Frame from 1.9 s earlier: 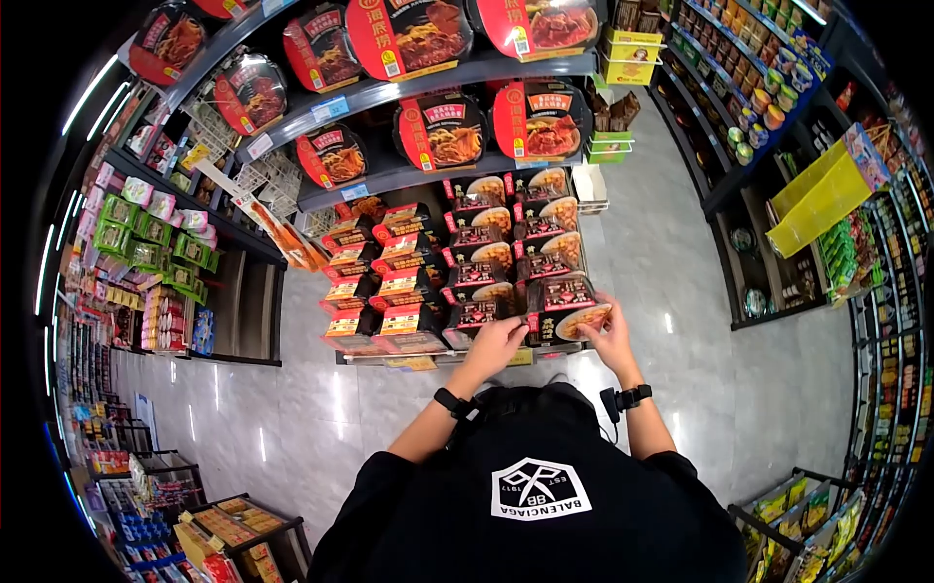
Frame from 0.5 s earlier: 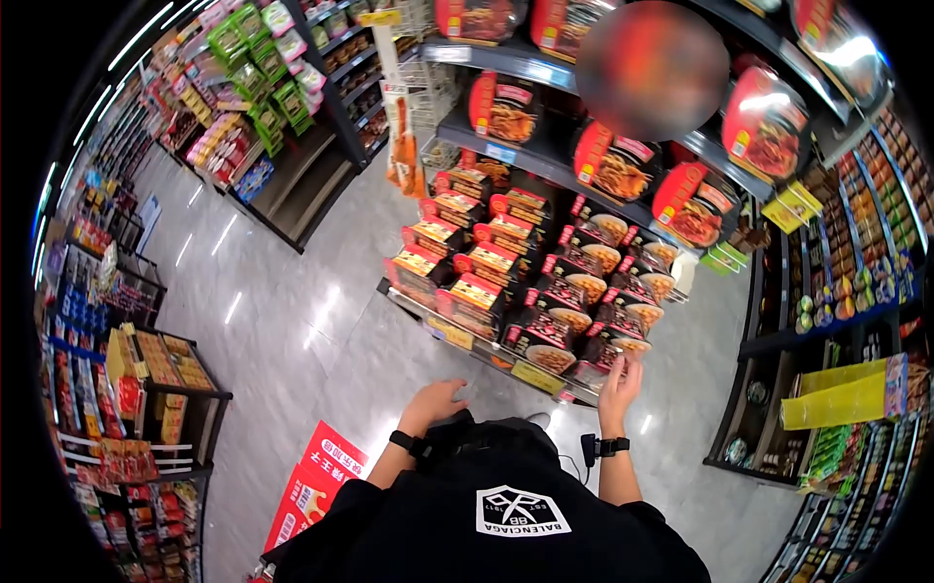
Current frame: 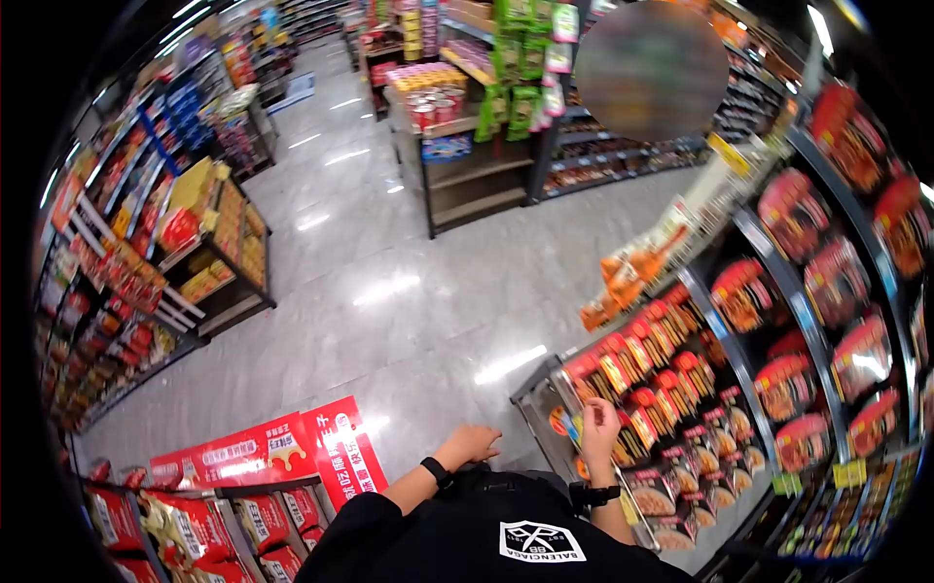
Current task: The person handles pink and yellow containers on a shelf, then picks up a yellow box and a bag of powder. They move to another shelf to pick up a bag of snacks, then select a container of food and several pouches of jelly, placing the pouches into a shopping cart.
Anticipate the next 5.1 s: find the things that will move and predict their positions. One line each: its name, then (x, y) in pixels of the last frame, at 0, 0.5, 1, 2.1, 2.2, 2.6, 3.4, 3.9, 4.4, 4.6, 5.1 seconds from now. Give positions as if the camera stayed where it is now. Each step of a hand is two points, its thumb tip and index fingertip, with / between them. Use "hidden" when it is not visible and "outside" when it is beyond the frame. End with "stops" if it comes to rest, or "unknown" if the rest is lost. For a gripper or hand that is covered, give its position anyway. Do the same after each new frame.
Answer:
left hand: (499, 451)/(497, 437) (406, 389)/(402, 383) (366, 280)/(362, 275) (314, 191)/(311, 191) (313, 179)/(310, 181) (325, 152)/(323, 156) (323, 118)/(322, 120) (339, 97)/(338, 99) (348, 85)/(348, 88) (347, 80)/(348, 83) (352, 75)/(354, 77)
right hand: (590, 409)/(590, 403) (449, 320)/(447, 312) (425, 243)/(423, 236) (396, 118)/(400, 112) (396, 108)/(399, 104) (385, 90)/(388, 88) (364, 71)/(371, 67) (362, 58)/(363, 58) (366, 54)/(367, 54) stops

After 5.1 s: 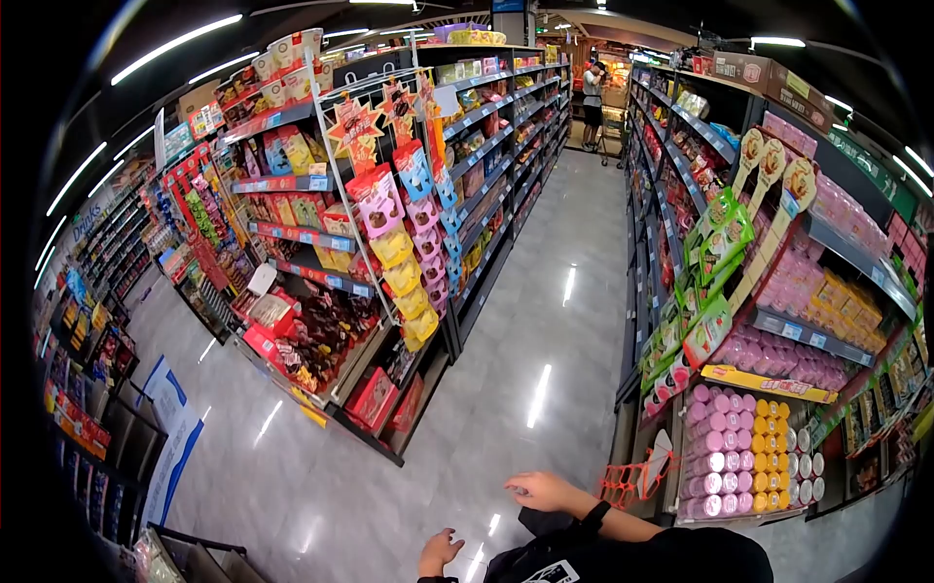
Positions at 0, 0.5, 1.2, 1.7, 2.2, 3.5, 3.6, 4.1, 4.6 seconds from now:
left hand: (464, 541)/(451, 531) (487, 425)/(476, 418) (513, 302)/(511, 301) unknown
right hand: (516, 497)/(507, 488) (521, 366)/(513, 360) (551, 282)/(552, 282) unknown

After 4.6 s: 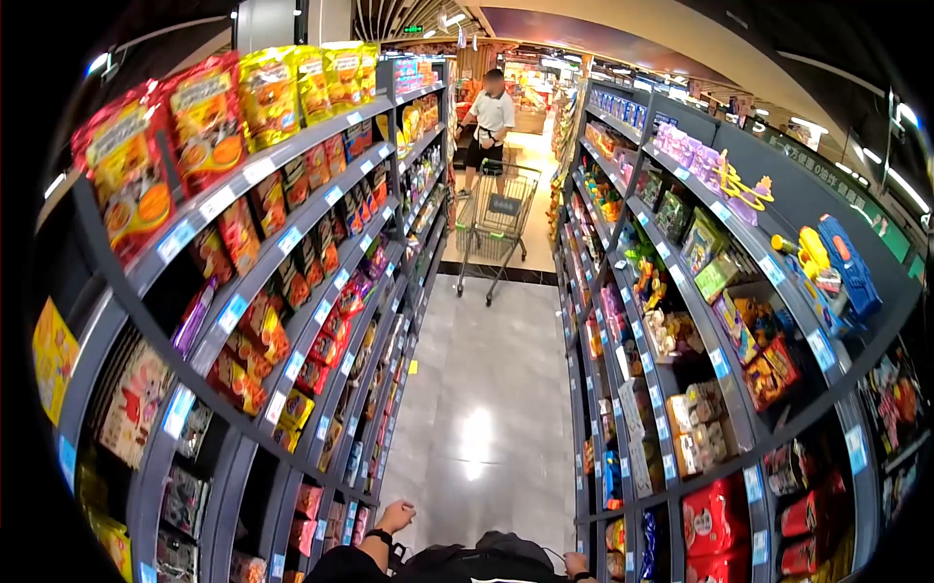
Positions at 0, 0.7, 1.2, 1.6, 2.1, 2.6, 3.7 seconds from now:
wire shopping cart with green corners: (496, 222) (496, 222) (496, 222) (496, 222) (471, 249) (481, 275) (496, 353)
left hand: (416, 512)/(413, 508) (431, 428)/(432, 435) (435, 364)/(433, 367) (420, 373)/(419, 377) (477, 371)/(473, 379) (508, 387)/(505, 394) (563, 405)/(566, 406)
right hand: (566, 551)/(565, 552) (554, 432)/(553, 435) (536, 358)/(536, 364) (529, 303)/(531, 301) (523, 259)/(528, 254) (512, 268)/(518, 268) (496, 289)/(503, 289)

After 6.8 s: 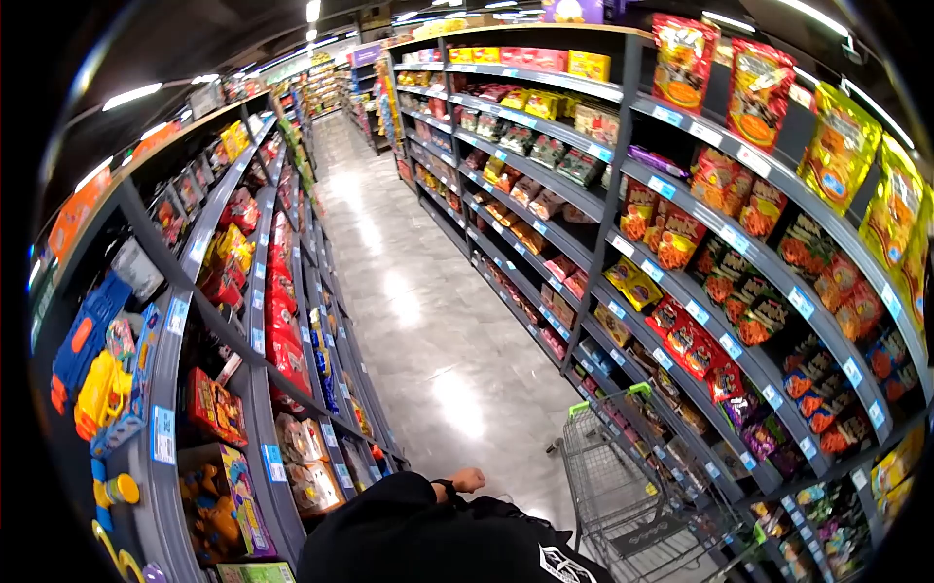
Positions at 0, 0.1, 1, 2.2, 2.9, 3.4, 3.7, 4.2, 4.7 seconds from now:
wire shopping cart with green corners: hidden hidden (603, 515) (645, 546) (671, 565) (671, 565) outside outside outside

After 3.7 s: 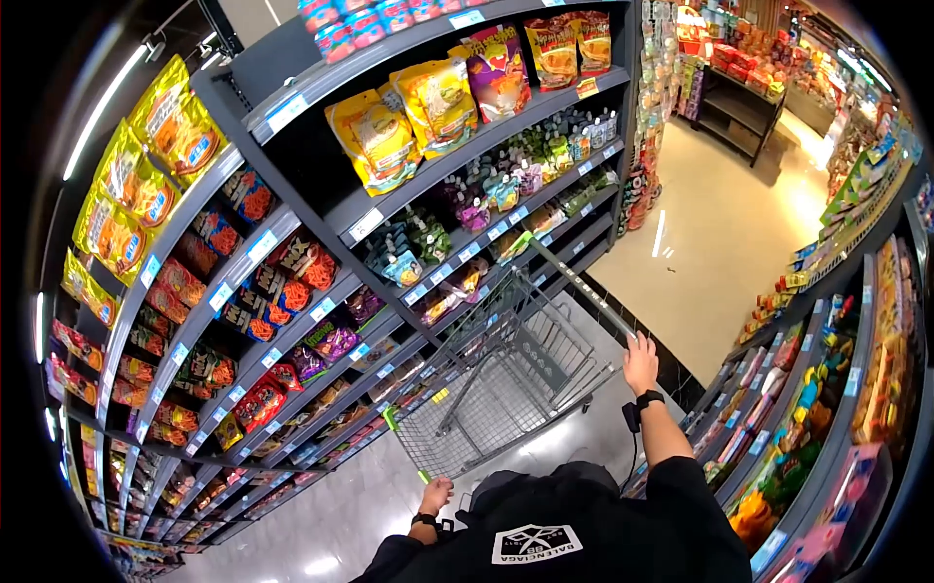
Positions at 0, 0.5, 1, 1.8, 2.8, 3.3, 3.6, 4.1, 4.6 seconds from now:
wire shopping cart with green corners: (504, 372) (519, 360) (550, 344) (595, 298) (635, 266) (644, 230) stops
lavender-blue jelly pouch: hidden hidden (610, 125) (610, 125) (610, 125) (610, 125) (610, 125) (611, 140) (662, 210)
lavender-blue jelly pouch: hidden hidden (596, 135) (596, 135) (596, 135) (596, 135) (596, 135) (599, 143) (636, 175)
left hand: (450, 483)/(450, 481) (473, 425)/(475, 428) (534, 401)/(533, 403) (613, 368)/(609, 369) (600, 328)/(595, 332) (622, 153)/(616, 146) (617, 118)/(608, 106) (607, 127)/(603, 126) (640, 150)/(639, 143)
right hand: (629, 353)/(634, 332) (650, 326)/(651, 304) (688, 295)/(689, 279) (719, 260)/(725, 235) (678, 244)/(674, 240) (641, 130)/(637, 126) (624, 117)/(619, 103) (629, 119)/(626, 115) (668, 170)/(670, 171)

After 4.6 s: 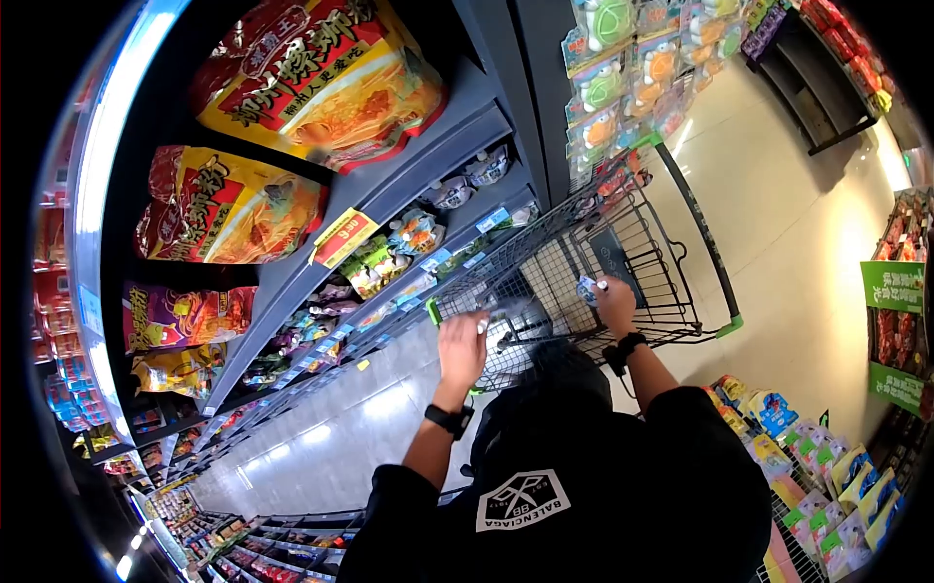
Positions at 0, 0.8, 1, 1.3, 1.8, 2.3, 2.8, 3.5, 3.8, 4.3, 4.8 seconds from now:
lavender-blue jelly pouch: (590, 290) (565, 243) stops
lavender-blue jelly pouch: (490, 329) (497, 383) (497, 388) (537, 326) (574, 262) stops
light blue and yellow jelly pouch: (417, 233) (417, 233) (417, 233) (417, 233) (417, 233) (417, 233) (421, 234) (460, 389) (424, 418) (425, 414) (539, 350)
light blue and yellow jelly pouch: hidden hidden hidden hidden hidden hidden hidden (445, 404) (411, 423) (411, 426) (439, 421)
left hand: (481, 329)/(484, 314) (484, 392)/(482, 382) (491, 389)/(486, 376) (487, 404)/(478, 385) (483, 410)/(474, 394) (439, 339)/(426, 319) (418, 243)/(404, 230) (438, 381)/(441, 372) (405, 400)/(409, 393) (404, 402)/(411, 396) (444, 413)/(435, 412)
right hand: (592, 285)/(598, 281) (510, 392)/(493, 375) (503, 389)/(504, 380) (543, 329)/(547, 332) (574, 296)/(572, 292) (606, 355)/(604, 349) (635, 403)/(635, 394) (472, 380)/(472, 368) (422, 405)/(426, 392) (429, 378)/(440, 384) (547, 338)/(547, 327)

